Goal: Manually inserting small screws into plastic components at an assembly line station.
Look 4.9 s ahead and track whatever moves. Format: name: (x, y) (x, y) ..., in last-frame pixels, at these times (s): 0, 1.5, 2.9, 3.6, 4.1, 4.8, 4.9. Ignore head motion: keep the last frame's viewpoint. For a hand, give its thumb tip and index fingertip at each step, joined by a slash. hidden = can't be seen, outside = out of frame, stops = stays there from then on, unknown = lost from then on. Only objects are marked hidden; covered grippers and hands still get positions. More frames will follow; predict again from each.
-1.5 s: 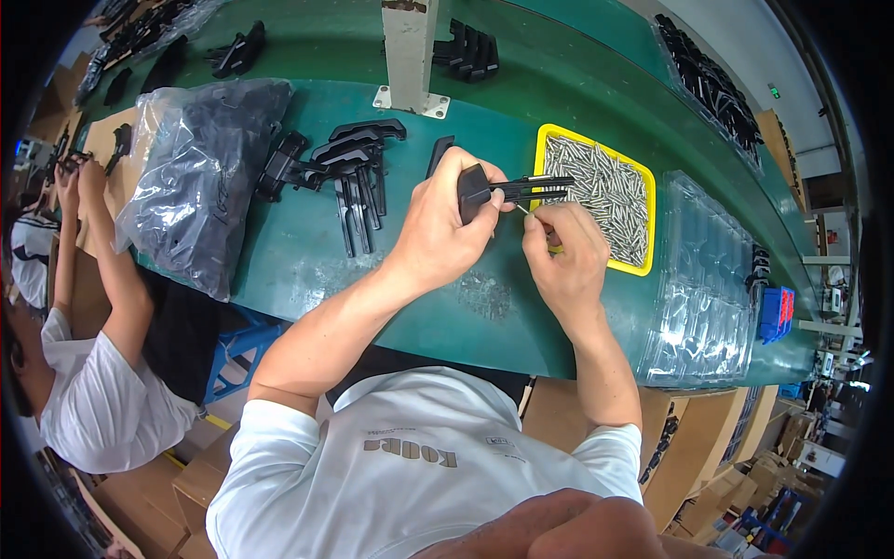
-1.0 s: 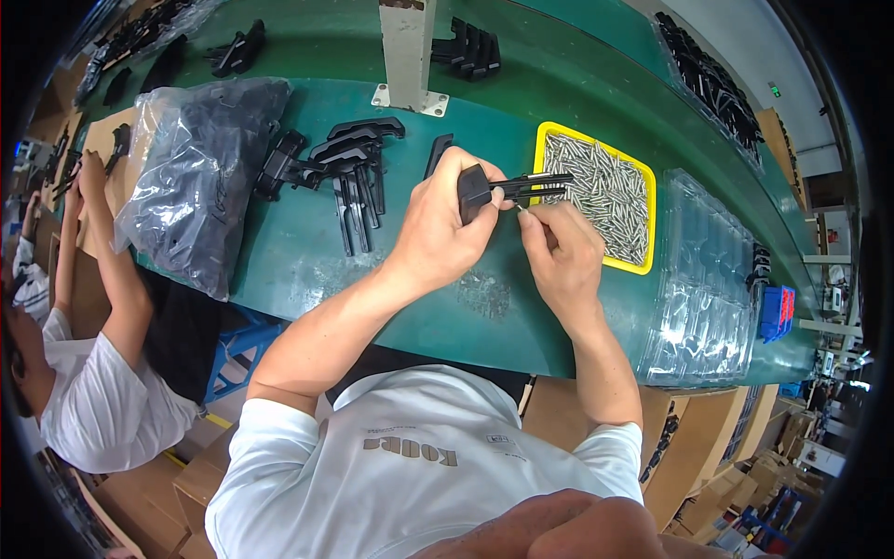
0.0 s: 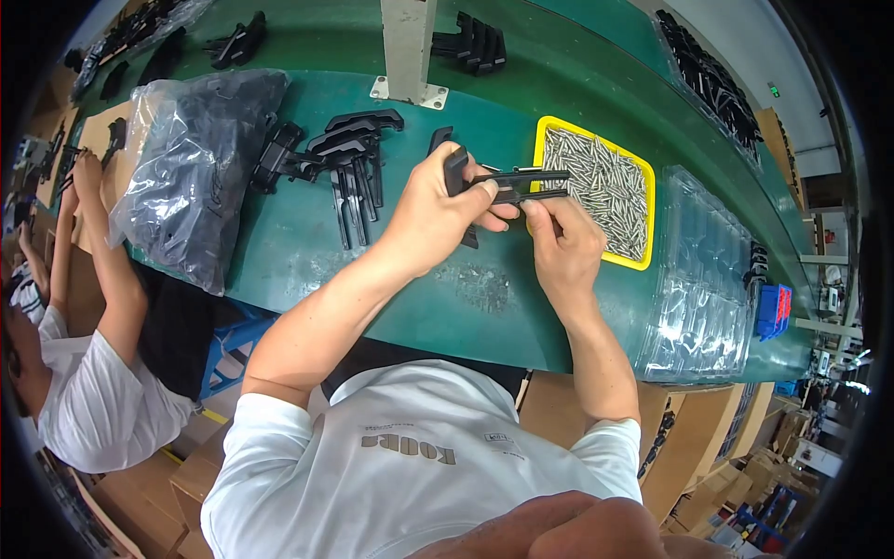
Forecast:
black plastic pronged component: (486, 186) (455, 193) stops
black plastic pronged component: (332, 169) (375, 147) (478, 195) (477, 190) (463, 161) (477, 169) (480, 172)
left hand: (493, 190)/(473, 181) (370, 115)/(365, 103) (472, 205)/(487, 178) (472, 205)/(483, 180) (454, 174)/(455, 148) (473, 180)/(466, 158) (474, 183)/(466, 160)
right hand: (532, 210)/(536, 211) (584, 196)/(589, 182) (524, 188)/(523, 178) (538, 184)/(543, 174) (576, 196)/(581, 187) (510, 197)/(514, 190) (509, 198)/(513, 190)

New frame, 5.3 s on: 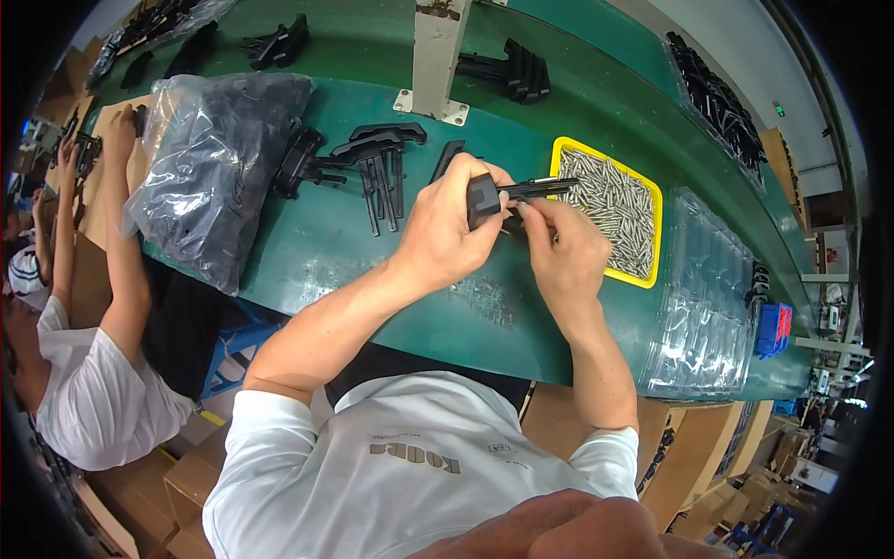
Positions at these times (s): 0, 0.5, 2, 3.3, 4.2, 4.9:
black plastic pronged component: (503, 196) (486, 185) (515, 209) stops
black plastic pronged component: (304, 164) (304, 164) (365, 118) (496, 195) (495, 211) (488, 189)
left hand: (497, 200)/(489, 184) (491, 186)/(481, 171) (357, 118)/(354, 95) (491, 201)/(495, 175) (485, 219)/(501, 203) (481, 198)/(489, 171)
right hand: (526, 214)/(534, 210) (554, 194)/(563, 176) (578, 219)/(584, 211) (571, 200)/(572, 189) (537, 204)/(538, 198) (577, 216)/(584, 211)

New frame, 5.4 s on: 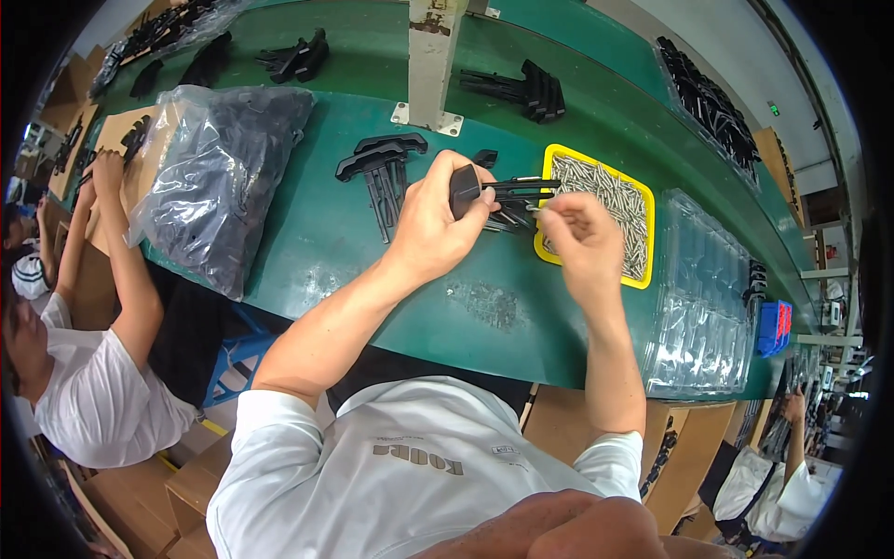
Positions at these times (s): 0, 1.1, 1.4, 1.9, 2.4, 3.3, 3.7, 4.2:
black plastic pronged component: (486, 190) (478, 188) (479, 187) (482, 199) (507, 192) (475, 204) stops
black plastic pronged component: (376, 177) (376, 177) (376, 177) (376, 177) (376, 177) (339, 197) (333, 177) (469, 172)
left hand: (481, 202)/(470, 185) (485, 194)/(477, 184) (484, 194)/(466, 186) (490, 201)/(482, 185) (374, 158)/(376, 127) (325, 186)/(331, 160) (322, 171)/(331, 140) (452, 163)/(448, 141)
right hand: (546, 216)/(547, 212) (522, 215)/(528, 213) (523, 213)/(532, 209) (515, 220)/(514, 189) (511, 201)/(522, 176) (588, 213)/(598, 197) (589, 209)/(593, 199) (582, 207)/(585, 202)

